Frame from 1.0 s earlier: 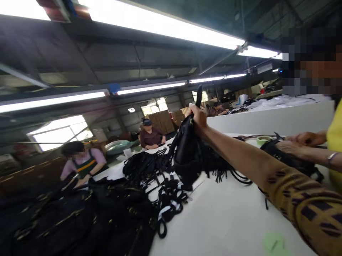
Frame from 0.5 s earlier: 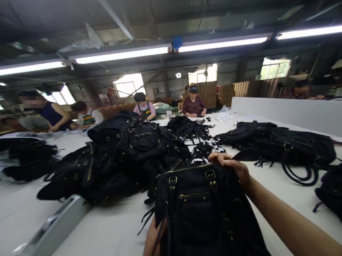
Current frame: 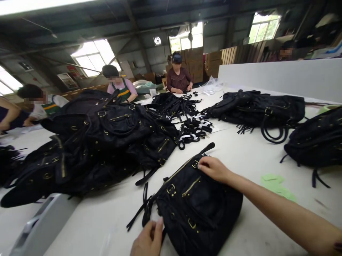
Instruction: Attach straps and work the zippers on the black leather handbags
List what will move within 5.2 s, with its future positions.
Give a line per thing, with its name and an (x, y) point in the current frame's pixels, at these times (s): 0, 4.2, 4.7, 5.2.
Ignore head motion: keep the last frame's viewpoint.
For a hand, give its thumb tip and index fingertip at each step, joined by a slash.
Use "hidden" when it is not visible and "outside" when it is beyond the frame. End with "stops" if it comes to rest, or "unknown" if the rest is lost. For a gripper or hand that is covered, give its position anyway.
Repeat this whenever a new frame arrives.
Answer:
black leather handbag: (198, 206) (200, 239) (185, 227) (195, 226)
right hand: (200, 167)/(199, 166) outside (159, 228)/(149, 214) (163, 205)/(161, 195)

